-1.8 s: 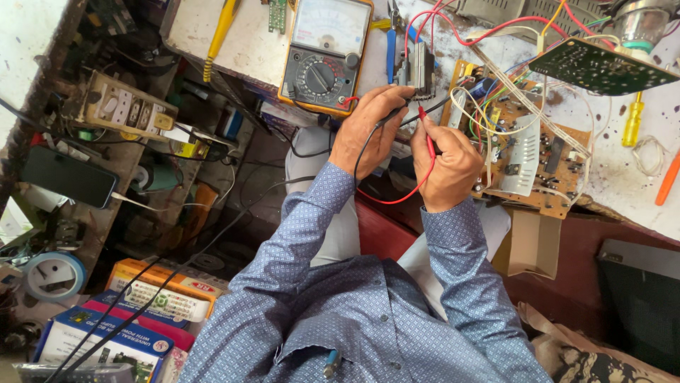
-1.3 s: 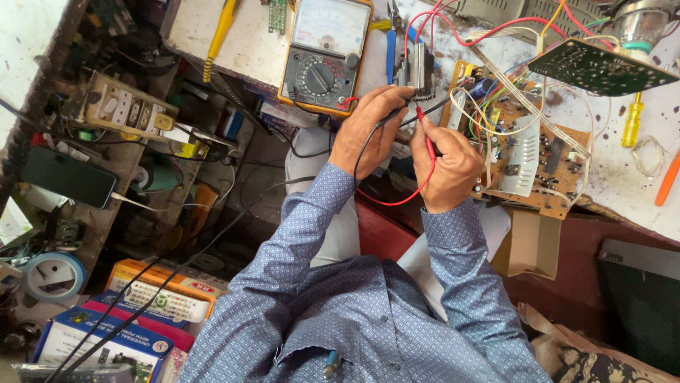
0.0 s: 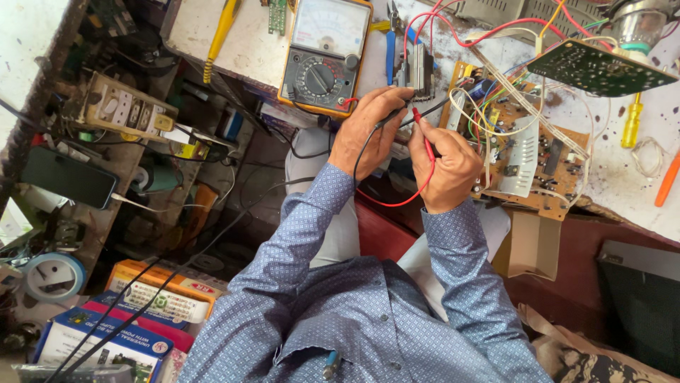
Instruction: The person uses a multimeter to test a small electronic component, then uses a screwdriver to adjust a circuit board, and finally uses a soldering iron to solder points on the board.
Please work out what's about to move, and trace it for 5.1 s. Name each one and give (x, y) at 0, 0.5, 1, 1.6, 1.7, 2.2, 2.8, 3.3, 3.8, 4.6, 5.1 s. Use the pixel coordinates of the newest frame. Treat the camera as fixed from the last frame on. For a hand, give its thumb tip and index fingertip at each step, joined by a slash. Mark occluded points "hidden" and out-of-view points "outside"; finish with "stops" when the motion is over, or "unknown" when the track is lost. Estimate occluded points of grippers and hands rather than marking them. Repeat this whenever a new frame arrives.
yellow analog multimeter: (325, 54) (325, 54) (325, 54) (325, 54) (325, 54) (313, 56) (274, 55) outside outside hidden hidden
red test probe: (425, 135) (426, 135) (424, 134) (332, 224) (260, 228) (207, 229) (201, 240) (178, 240) (223, 148) stops
black test probe: (391, 115) (391, 115) (391, 115) (297, 221) (247, 246) hidden hidden hidden hidden hidden hidden
black flyback transformer with red leads: (416, 71) (416, 71) (416, 71) (416, 71) (416, 71) (416, 71) (416, 71) (416, 71) (416, 71) (449, 164) (524, 219)
large orange and green circuit board: (518, 140) (518, 140) (518, 140) (518, 140) (518, 140) (518, 140) (518, 140) (518, 140) (518, 140) (540, 169) (514, 172)
right hand: (417, 127)/(423, 120) (417, 127)/(424, 119) (417, 126)/(423, 118) (325, 223)/(331, 209) (311, 226)/(310, 215) (262, 116)/(312, 51) (272, 135)/(300, 54) outside (340, 137)/(343, 129) (441, 179)/(450, 145) (503, 227)/(538, 202)

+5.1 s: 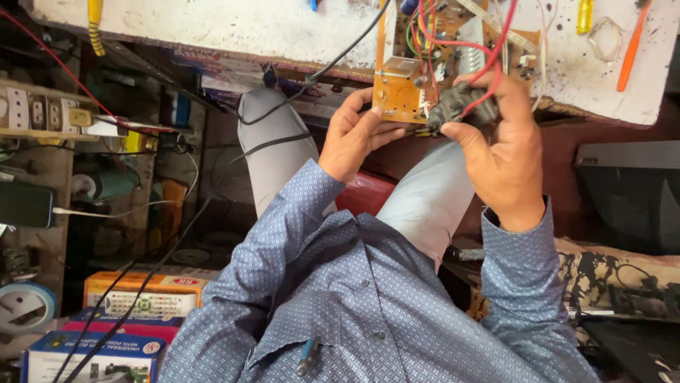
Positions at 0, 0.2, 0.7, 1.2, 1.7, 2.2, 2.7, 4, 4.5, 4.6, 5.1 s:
black flyback transformer with red leads: (463, 109) (469, 111) (346, 106) (356, 106) (395, 103) (416, 116) (429, 102) (385, 54) (381, 59) (381, 62) (385, 67)
large orange and green circuit board: (452, 64) (465, 56) (465, 56) (465, 56) (465, 56) (465, 56) (457, 56) (403, 51) stops
left hand: (377, 108)/(382, 89) (380, 131)/(365, 89) (357, 137)/(349, 54) (380, 120)/(364, 78) (419, 122)/(388, 76) (431, 144)/(407, 74) (377, 97)/(393, 91) (332, 86)/(362, 76) (335, 86)/(364, 78) stops
right hand: (440, 122)/(471, 82) (437, 128)/(478, 87) (429, 132)/(441, 109) (479, 60)/outside (550, 38)/(544, 56) (408, 118)/(423, 82) (416, 102)/(432, 66) (376, 22)/(387, 28) (370, 31)/(378, 27) (369, 36)/(376, 31) (374, 42)/(383, 32)

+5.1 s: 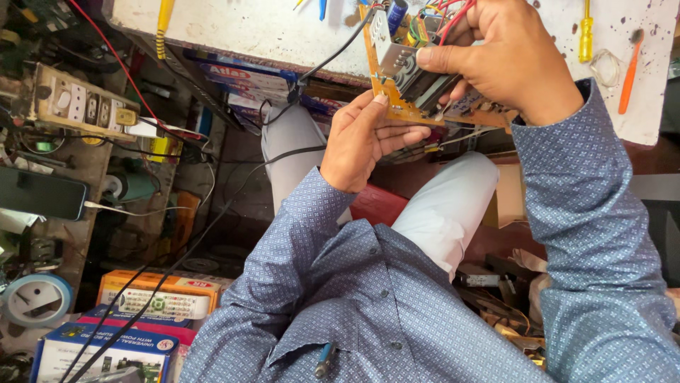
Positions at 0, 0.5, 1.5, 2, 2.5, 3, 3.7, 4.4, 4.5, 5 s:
black flyback transformer with red leads: (427, 79) (427, 83) (436, 89) (431, 101) (436, 106) (434, 111) (432, 99) (436, 81) (436, 82) (457, 67)
large orange and green circuit board: (446, 68) (449, 69) (457, 74) (456, 75) (464, 80) (476, 82) (491, 67) (513, 54) (514, 55) (547, 54)
left hand: (379, 97)/(405, 92) (380, 99)/(405, 93) (385, 101)/(411, 95) (391, 107)/(414, 97) (395, 119)/(417, 108) (415, 108)/(418, 114) (413, 96)/(401, 89) (430, 121)/(383, 39) (417, 127)/(424, 38) (406, 106)/(455, 55)
right hand: (422, 55)/(428, 48) (420, 63)/(428, 52) (430, 71)/(443, 61) (423, 89)/(438, 73) (421, 99)/(433, 73) (501, 131)/(532, 108) (480, 124)/(526, 97) (469, 111)/(467, 79) (469, 110)/(468, 77) (491, 113)/(510, 68)

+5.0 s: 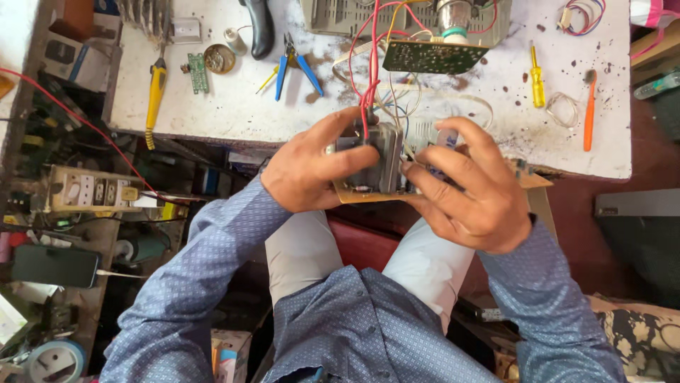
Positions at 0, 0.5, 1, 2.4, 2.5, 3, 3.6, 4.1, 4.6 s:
large orange and green circuit board: (425, 160) (393, 140) (404, 105) (397, 95) (401, 95) (405, 101) (409, 94) (404, 89) (403, 91)
yellow screwdriver: (537, 79) (537, 79) (537, 79) (489, 125) (470, 130) (448, 120) (554, 66) (520, 70) (520, 70)
left hand: (349, 185)/(371, 150) (347, 135)/(340, 85) (361, 89)/(352, 52) (358, 82)/(334, 42) (362, 83)/(337, 44) (362, 86)/(337, 52) (364, 66)/(347, 47) (363, 53)/(351, 35) (366, 83)/(344, 33)
right hand: (412, 192)/(410, 163) (375, 118)/(392, 87) (413, 134)/(440, 94) (494, 130)/(496, 130) (471, 135)/(475, 132) (457, 135)/(461, 129) (558, 83)/(557, 77) (407, 157)/(430, 120) (387, 166)/(396, 129)

